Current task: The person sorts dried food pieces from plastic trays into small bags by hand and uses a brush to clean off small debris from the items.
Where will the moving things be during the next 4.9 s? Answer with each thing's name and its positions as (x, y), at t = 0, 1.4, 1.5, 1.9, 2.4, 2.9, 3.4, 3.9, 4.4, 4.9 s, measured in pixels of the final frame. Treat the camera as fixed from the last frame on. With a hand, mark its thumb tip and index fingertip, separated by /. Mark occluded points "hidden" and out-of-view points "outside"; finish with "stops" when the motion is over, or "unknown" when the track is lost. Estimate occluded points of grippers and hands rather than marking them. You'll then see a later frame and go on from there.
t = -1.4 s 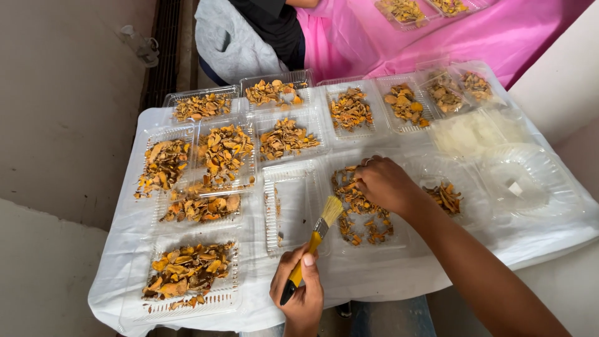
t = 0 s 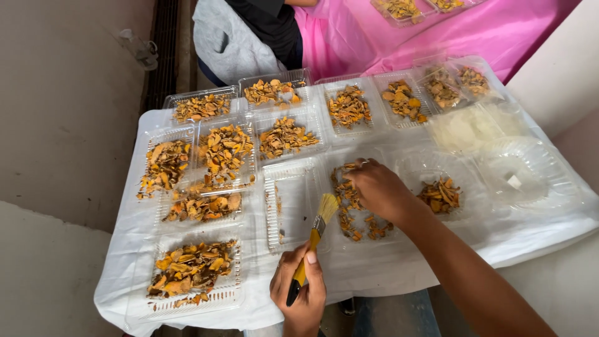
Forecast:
yellow paintbrush with black handle tip: (312, 246) (341, 245) (333, 238) (325, 237) (319, 238) (344, 236) (324, 237) (323, 239) (325, 237) (333, 233)
dried orange food slice: hidden (388, 195) (426, 177) hidden hidden hidden hidden hidden hidden hidden
left hand: (310, 255)/(309, 246) (341, 249)/(343, 245) (333, 248)/(334, 242) (325, 246)/(323, 237) (318, 247)/(316, 236) (346, 246)/(342, 233) (324, 247)/(322, 234) (323, 249)/(320, 237) (325, 247)/(322, 234) (333, 247)/(330, 231)
right hand: (363, 186)/(354, 188) (395, 196)/(393, 191) (428, 186)/(427, 182) (405, 177)/(403, 172) (366, 176)/(364, 179) (378, 184)/(375, 175) (444, 197)/(431, 180) (353, 195)/(354, 179) (354, 193)/(360, 198) (368, 196)/(363, 188)

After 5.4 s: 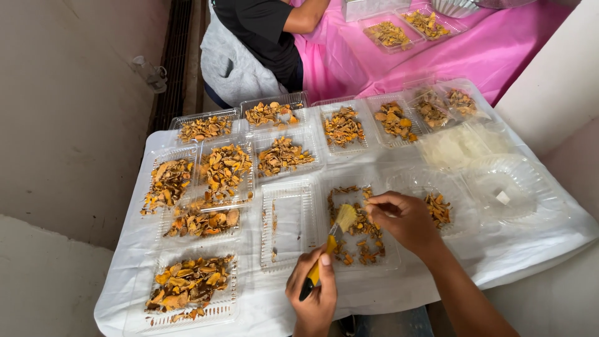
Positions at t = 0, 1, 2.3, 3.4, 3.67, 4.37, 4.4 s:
yellow paintbrush with black handle tip: (328, 250) (295, 253) (329, 251) (308, 252) stops
left hand: (326, 258)/(326, 246) (294, 263)/(290, 250) (326, 261)/(330, 255) (306, 260)/(306, 249) stops
right hand: (373, 210)/(370, 203) (355, 226)/(356, 215) (371, 202)/(365, 193) (343, 225)/(344, 222) (350, 223)/(346, 228) (349, 214)/(345, 208) (353, 211)/(349, 204)

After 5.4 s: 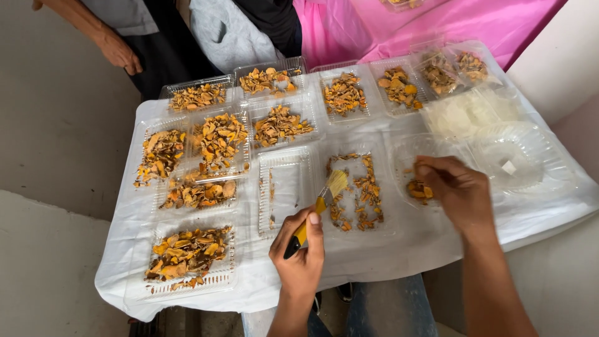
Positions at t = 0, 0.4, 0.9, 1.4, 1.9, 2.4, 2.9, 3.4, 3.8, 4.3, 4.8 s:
yellow paintbrush with black handle tip: (315, 212) (307, 216) (304, 219) (307, 219) (324, 220) (311, 211) (302, 219) (295, 222) (295, 222) (297, 223) (316, 221)
dried orange food slice: hidden hidden hidden (351, 180) (356, 181) (375, 175) hidden hidden hidden hidden hidden
left hand: (314, 220)/(313, 209) (307, 222)/(306, 212) (303, 226)/(303, 216) (307, 227)/(306, 217) (323, 228)/(321, 217) (309, 220)/(309, 212) (301, 227)/(300, 218) (294, 229)/(294, 221) (294, 228)/(293, 219) (296, 229)/(296, 220) (313, 231)/(314, 218)
right hand: (418, 173)/(415, 162) (417, 176)/(409, 162) (386, 189)/(370, 193) (358, 183)/(355, 179) (355, 186)/(354, 174) (383, 183)/(379, 174) (388, 188)/(383, 180) (332, 214)/(336, 202) (351, 199)/(345, 202) (350, 204)/(350, 209) (356, 188)/(354, 175)

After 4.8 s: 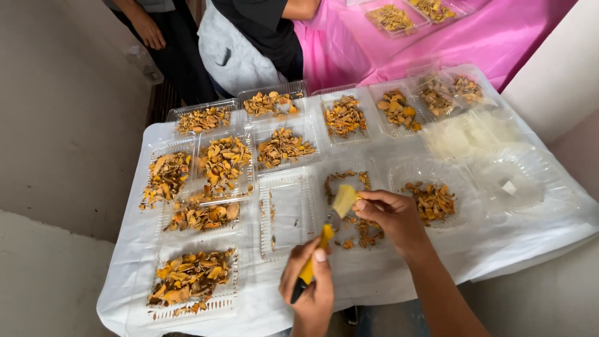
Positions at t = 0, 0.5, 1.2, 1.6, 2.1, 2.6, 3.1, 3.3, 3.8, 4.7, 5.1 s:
yellow paintbrush with black handle tip: (323, 242) (323, 248) (310, 244) (316, 236) stops
left hand: (320, 253)/(320, 239) (323, 254)/(330, 247) (308, 253)/(307, 241) (324, 252)/(317, 234) stops
right hand: (360, 208)/(358, 194) (364, 206)/(361, 192) (428, 201)/(418, 195) (374, 188)/(369, 175) (356, 192)/(341, 169) (346, 198)/(328, 175) (350, 201)/(336, 185) (342, 198)/(327, 175) (338, 216)/(341, 213) (342, 240)/(341, 230) (347, 239)/(349, 236)

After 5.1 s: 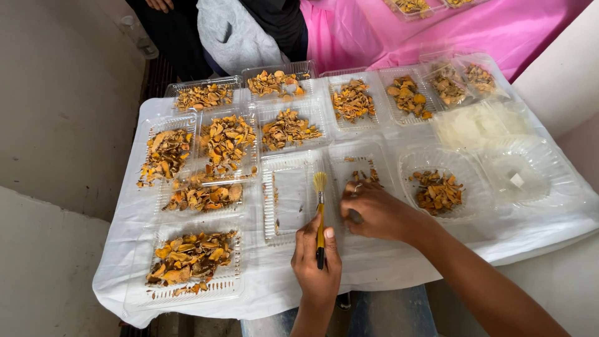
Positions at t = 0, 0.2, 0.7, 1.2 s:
right hand: (350, 225)/(352, 222) (365, 203)/(364, 204) (371, 192)/(370, 191) (368, 191)/(368, 195)

